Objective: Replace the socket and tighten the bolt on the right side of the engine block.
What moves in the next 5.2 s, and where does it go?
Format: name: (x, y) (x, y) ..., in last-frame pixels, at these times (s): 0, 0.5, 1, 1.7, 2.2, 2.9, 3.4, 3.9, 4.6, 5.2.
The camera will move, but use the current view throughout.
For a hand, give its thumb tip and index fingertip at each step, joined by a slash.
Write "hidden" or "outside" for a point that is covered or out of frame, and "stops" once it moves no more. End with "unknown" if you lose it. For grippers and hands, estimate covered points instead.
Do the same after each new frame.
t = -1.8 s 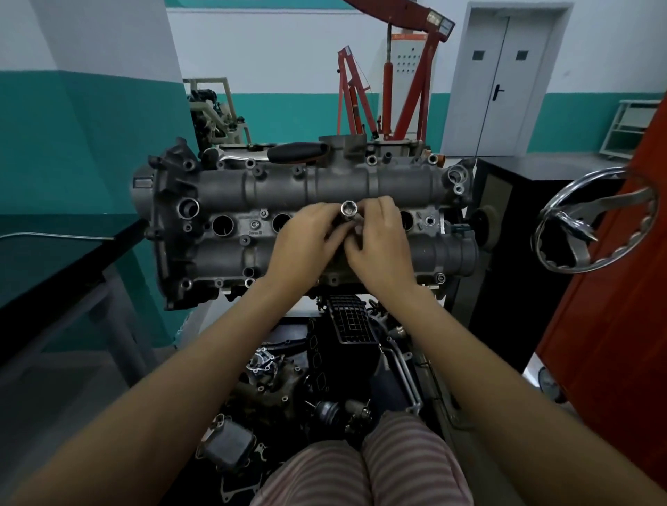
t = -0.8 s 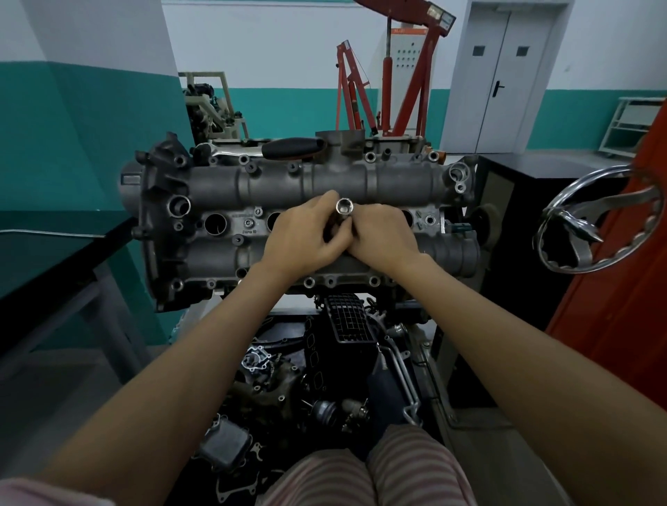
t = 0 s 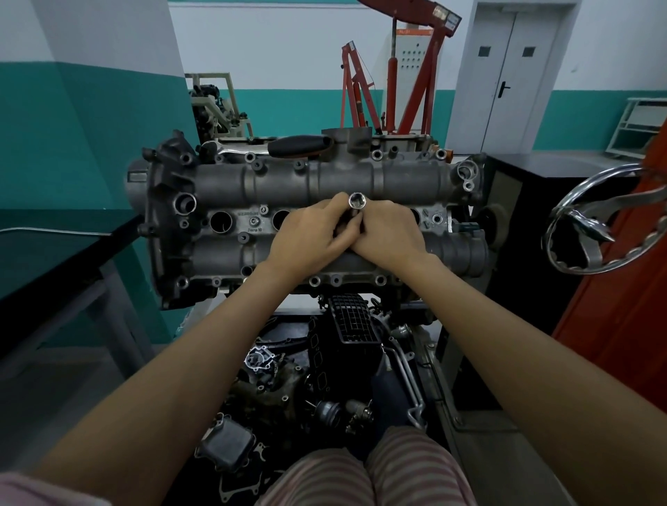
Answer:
right hand: (345, 221)/(353, 225) (348, 220)/(352, 232) (344, 222)/(350, 232) (342, 220)/(349, 226) (341, 220)/(346, 220) (342, 218)/(352, 226) (345, 220)/(351, 212) (345, 219)/(355, 212) (340, 220)/(348, 214) (342, 217)/(347, 212)

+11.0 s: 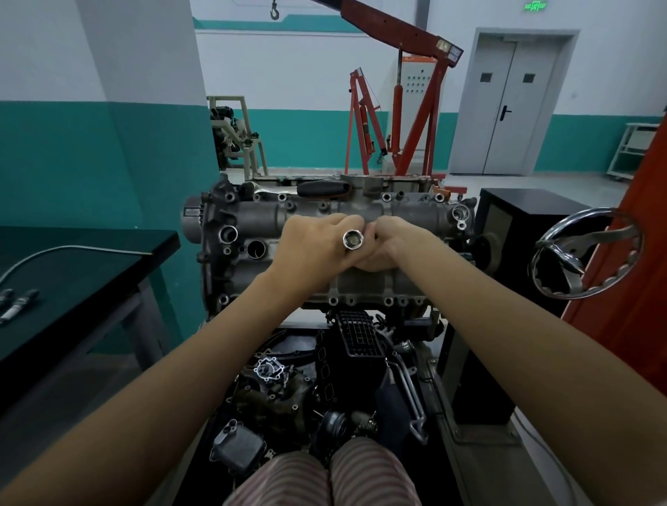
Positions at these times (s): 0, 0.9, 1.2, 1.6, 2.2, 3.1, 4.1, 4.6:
chrome socket with extension bar: (353, 240) (340, 219) (349, 215) (358, 214) (363, 230) (359, 243) (371, 248) (369, 244)
left hand: (372, 213)/(343, 242) (345, 197)/(331, 228) (357, 198)/(340, 228) (366, 202)/(348, 231) (371, 220)/(352, 243) (368, 234)/(352, 250) (376, 251)/(376, 232) (380, 247)/(365, 238)
right hand: (358, 230)/(345, 238) (395, 242)/(379, 250) (393, 240)/(379, 249) (351, 258)/(363, 246) (353, 243)/(358, 237) (353, 251)/(366, 246) stops

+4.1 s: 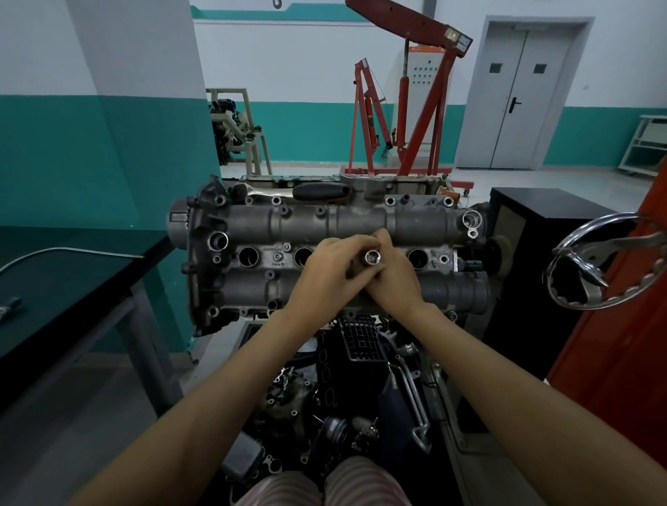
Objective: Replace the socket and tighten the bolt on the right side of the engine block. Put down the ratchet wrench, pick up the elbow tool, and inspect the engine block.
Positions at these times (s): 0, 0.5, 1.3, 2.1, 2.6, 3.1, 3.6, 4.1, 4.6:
chrome socket with extension bar: (372, 258) (370, 253) (368, 251) (365, 254) (364, 252) (342, 224) (311, 220) (301, 208) (297, 172)
left hand: (378, 262)/(378, 240) (382, 258)/(365, 248) (377, 251)/(358, 253) (377, 253)/(357, 248) (374, 241)/(353, 252) (355, 201)/(335, 239) (317, 189)/(306, 232) (264, 159)/(292, 206) (255, 168)/(260, 179)
right hand: (355, 260)/(368, 252) (354, 258)/(367, 254) (347, 261)/(366, 252) (348, 260)/(364, 248) (371, 264)/(374, 238) (353, 242)/(350, 247) (391, 250)/(382, 255) (337, 250)/(338, 231) (333, 173)/(332, 157)

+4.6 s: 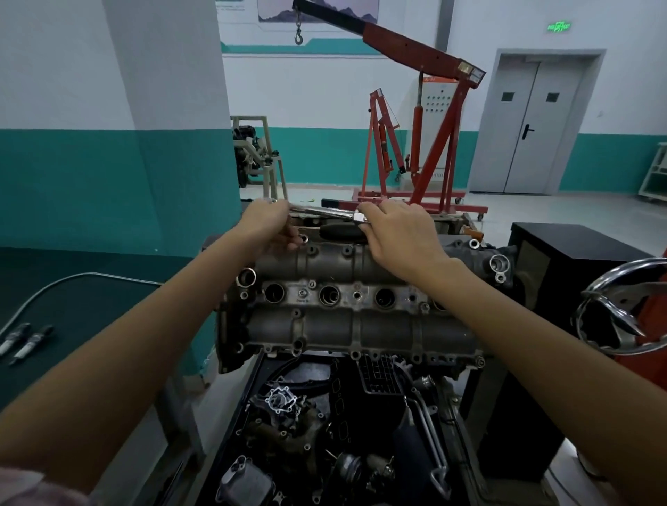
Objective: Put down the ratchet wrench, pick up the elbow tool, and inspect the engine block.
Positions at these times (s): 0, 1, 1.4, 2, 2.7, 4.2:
bent flexible metal pickup tool with black handle: (54, 284) (54, 284) (54, 284) (54, 284) (10, 276) (228, 77)
left hand: (284, 208)/(289, 219) (312, 223)/(307, 220) (308, 227)/(312, 219) (306, 220)/(311, 212) (26, 292)/(16, 303) (161, 166)/(198, 185)
right hand: (361, 216)/(359, 199) (328, 215)/(337, 222) (325, 215)/(332, 224) (324, 212)/(328, 214) (89, 266)/(108, 271) (338, 226)/(381, 254)

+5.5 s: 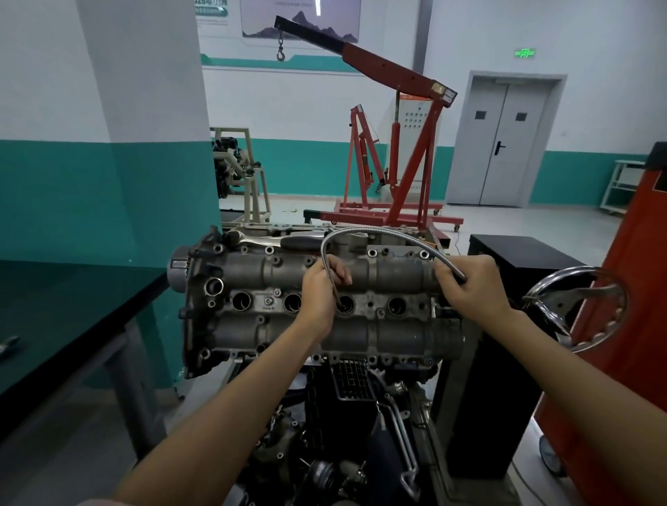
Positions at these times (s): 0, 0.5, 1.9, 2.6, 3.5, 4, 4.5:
bent flexible metal pickup tool with black handle: (388, 233) (398, 278) (376, 246) (390, 199) (431, 135) (184, 92) outside
left hand: (338, 284)/(341, 278) (330, 277)/(331, 282) (348, 287)/(355, 282) (340, 298)/(345, 290) (307, 240)/(310, 265) (214, 251)/(195, 263) outside
right hand: (437, 258)/(456, 285) (429, 289)/(455, 306) (400, 240)/(429, 287) (411, 196)/(430, 248) (447, 135)/(438, 182) (177, 78)/(179, 133) outside

